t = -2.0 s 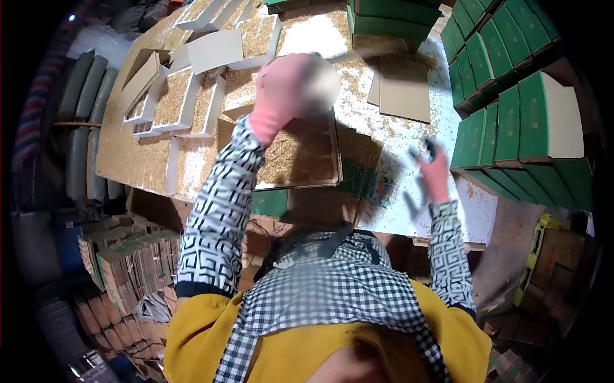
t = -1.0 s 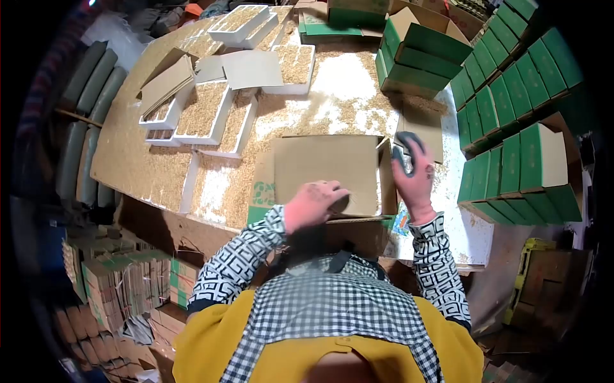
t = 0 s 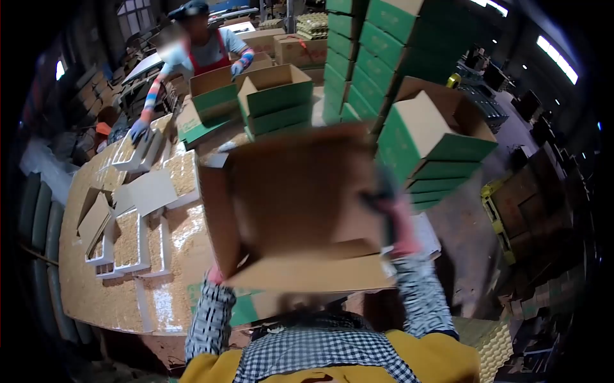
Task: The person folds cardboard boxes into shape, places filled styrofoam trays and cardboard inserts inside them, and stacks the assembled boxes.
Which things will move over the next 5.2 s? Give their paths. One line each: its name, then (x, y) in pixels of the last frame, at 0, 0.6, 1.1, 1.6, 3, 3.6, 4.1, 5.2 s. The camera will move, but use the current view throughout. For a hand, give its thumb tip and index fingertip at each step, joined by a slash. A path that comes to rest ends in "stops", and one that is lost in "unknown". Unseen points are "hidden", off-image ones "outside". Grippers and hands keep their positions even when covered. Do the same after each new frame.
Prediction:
green and brown cardboard box: (297, 211) (452, 104) (442, 106) stops
green and brown cardboard box: (235, 306) (235, 306) (249, 274) (205, 262) (244, 279) (245, 282) (231, 277) (239, 275)
filled white styrofoam tray: (129, 239) (129, 239) (129, 239) (129, 239) (129, 239) (126, 232) (152, 232) (239, 277)
left hand: (236, 220)/(237, 205) (429, 171)/(425, 143) (195, 260)/(179, 265) (147, 252)/(153, 250) (195, 286)/(195, 276) (131, 240)/(136, 257) (143, 265)/(143, 256) (243, 208)/(239, 195)
right hand: (368, 201)/(376, 174) (503, 132)/(498, 129) (350, 231)/(354, 216) (285, 209)/(285, 205) (262, 238)/(264, 221) (258, 251)/(256, 227) (247, 255)/(243, 234) (267, 285)/(265, 265)

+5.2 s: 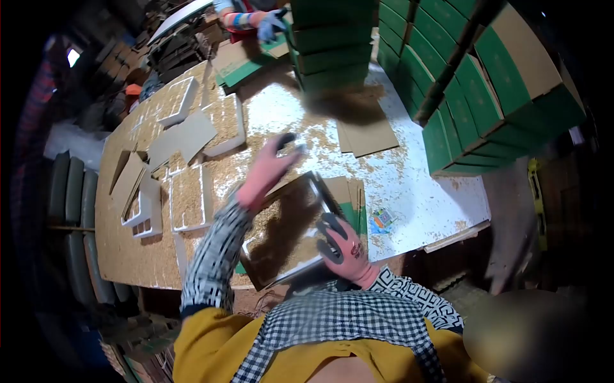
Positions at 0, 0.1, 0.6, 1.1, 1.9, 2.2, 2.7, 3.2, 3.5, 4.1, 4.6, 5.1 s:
green and brown cardboard box: (290, 230) (299, 228) (293, 228) (293, 228) (293, 228) (291, 228) (425, 65) hidden (539, 48) stops
green and brown cardboard box: (345, 203) (345, 203) (345, 203) (345, 203) (345, 203) (345, 203) (345, 203) (345, 203) (345, 203) (290, 225) (261, 201) (293, 218)
flat cardboard insert: (369, 129) (369, 129) (361, 130) (251, 148) (296, 237) (296, 237) hidden hidden hidden hidden hidden hidden
small colorful card: (381, 220) (381, 220) (384, 217) (343, 209) hidden hidden hidden hidden hidden hidden hidden hidden
left hand: (299, 156)/(294, 141) (351, 157)/(341, 139) (359, 154)/(358, 147) (225, 192)/(213, 181) (258, 272)/(254, 259) (283, 260)/(267, 236) (304, 115)/(305, 87) (525, 120)/(532, 82) (470, 109)/(449, 70) (237, 242)/(224, 240) (183, 223)/(186, 209) (267, 282)/(252, 250)
right hand: (324, 247)/(323, 224) (342, 245)/(344, 223) (389, 224)/(397, 212) (357, 226)/(357, 212) (326, 214)/(320, 197) (326, 215)/(330, 193) (540, 119)/(556, 81) unknown

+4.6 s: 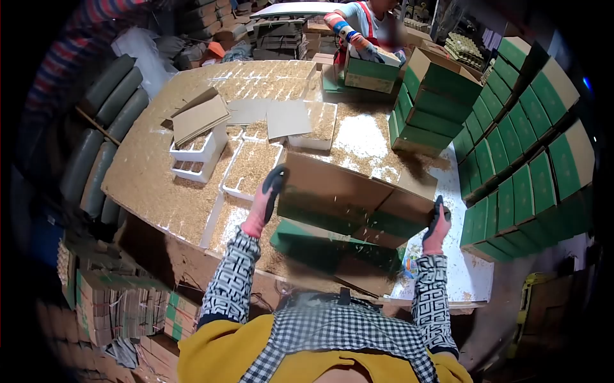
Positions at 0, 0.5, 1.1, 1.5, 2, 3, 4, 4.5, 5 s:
green and brown cardboard box: (350, 203) (387, 230) (365, 242) (356, 238) (342, 231) (341, 246) (328, 250) (339, 253) (339, 253)
filled white styrofoam tray: (252, 169) (252, 169) (252, 169) (252, 169) (252, 169) (263, 166) (332, 253) (331, 259) (331, 259)
small colorful card: hidden hidden hidden hidden hidden hidden (410, 266) (410, 266) (432, 271)
left hand: (280, 182)/(283, 172) (352, 269)/(349, 235) (337, 243)/(317, 221) (332, 275)/(321, 234) (278, 222)/(285, 200) (242, 184)/(242, 180) (288, 211)/(293, 206) (418, 195)/(396, 192) (395, 196)/(391, 195)
right hand: (443, 204)/(437, 202) (420, 211)/(434, 190) (391, 225)/(405, 194) (375, 213)/(384, 187) (391, 229)/(388, 218) (372, 221)/(390, 198) (375, 256)/(390, 240) (422, 259)/(436, 254) (435, 277)/(437, 274)

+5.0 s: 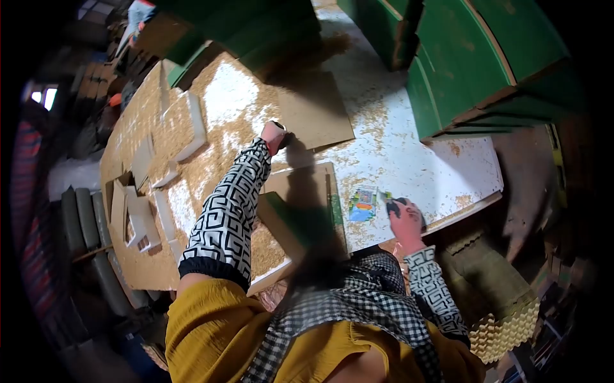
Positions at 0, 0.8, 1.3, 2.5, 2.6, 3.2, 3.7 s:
flat cardboard insert: (315, 112) (266, 201) (237, 262) hidden hidden hidden hidden
small colorful card: (387, 199) (245, 255) hidden hidden hidden hidden hidden
stack of green boxes: (441, 101) (441, 101) (441, 101) (441, 101) (441, 101) (441, 101) (493, 95)
left hand: (289, 136)/(284, 138) (180, 260)/(174, 257) (254, 282)/(255, 270) unknown
right hand: (390, 211)/(394, 202) (257, 263)/(247, 238) (257, 258)/(243, 244) unknown

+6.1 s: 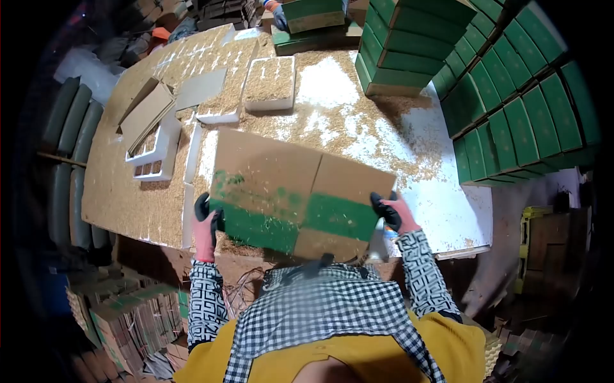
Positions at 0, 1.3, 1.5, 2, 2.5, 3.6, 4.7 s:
green and brown cardboard box: (299, 199) (225, 195) (234, 207) (263, 208) (274, 220) (272, 212) (282, 210)
filled white styrofoam tray: (153, 144) (153, 144) (153, 144) (153, 144) (153, 144) (152, 157) (294, 217)
pile of cardboard inserts: (147, 115) (147, 115) (147, 115) (147, 115) (147, 115) (150, 121) (219, 145)
left hand: (217, 210)/(211, 196) (187, 174)/(190, 164) (181, 168)/(191, 162) (200, 173)/(205, 155) (231, 221)/(232, 209) (150, 152)/(161, 152) (234, 209)/(234, 198)
right hand: (386, 198)/(384, 191) (359, 200)/(368, 182) (334, 196)/(364, 183) (305, 191)/(339, 163) (322, 266)/(297, 244) (294, 185)/(300, 157) (326, 242)/(345, 203)

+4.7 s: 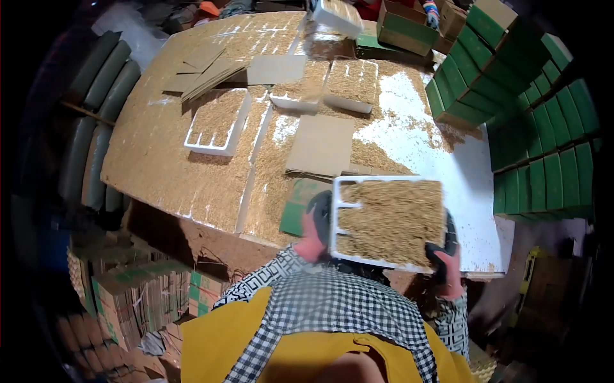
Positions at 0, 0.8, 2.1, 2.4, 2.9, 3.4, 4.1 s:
green and brown cardboard box: (384, 268) (384, 268) (384, 268) (384, 268) (366, 207) (471, 206) (478, 199)
green and brown cardboard box: (299, 206) (299, 206) (299, 206) (299, 206) (299, 206) (362, 212) (348, 195)
filled white styrofoam tray: (388, 222) (365, 212) hidden hidden hidden hidden hidden
flat cardboard insert: hidden (300, 126) (366, 221) (364, 222) (481, 207) stops
left hand: (332, 204)/(331, 193) (274, 135)/(270, 129) (349, 246)/(351, 244) (345, 235)/(353, 210) (347, 211)/(334, 194) (319, 202)/(290, 183) (285, 163)/(285, 163)
right hand: (431, 248)/(444, 217) (445, 236)/(457, 232) (417, 213)/(424, 195) (406, 221)/(407, 202) (401, 211)/(411, 191) (501, 211)/(501, 207) (423, 193)/(427, 189)

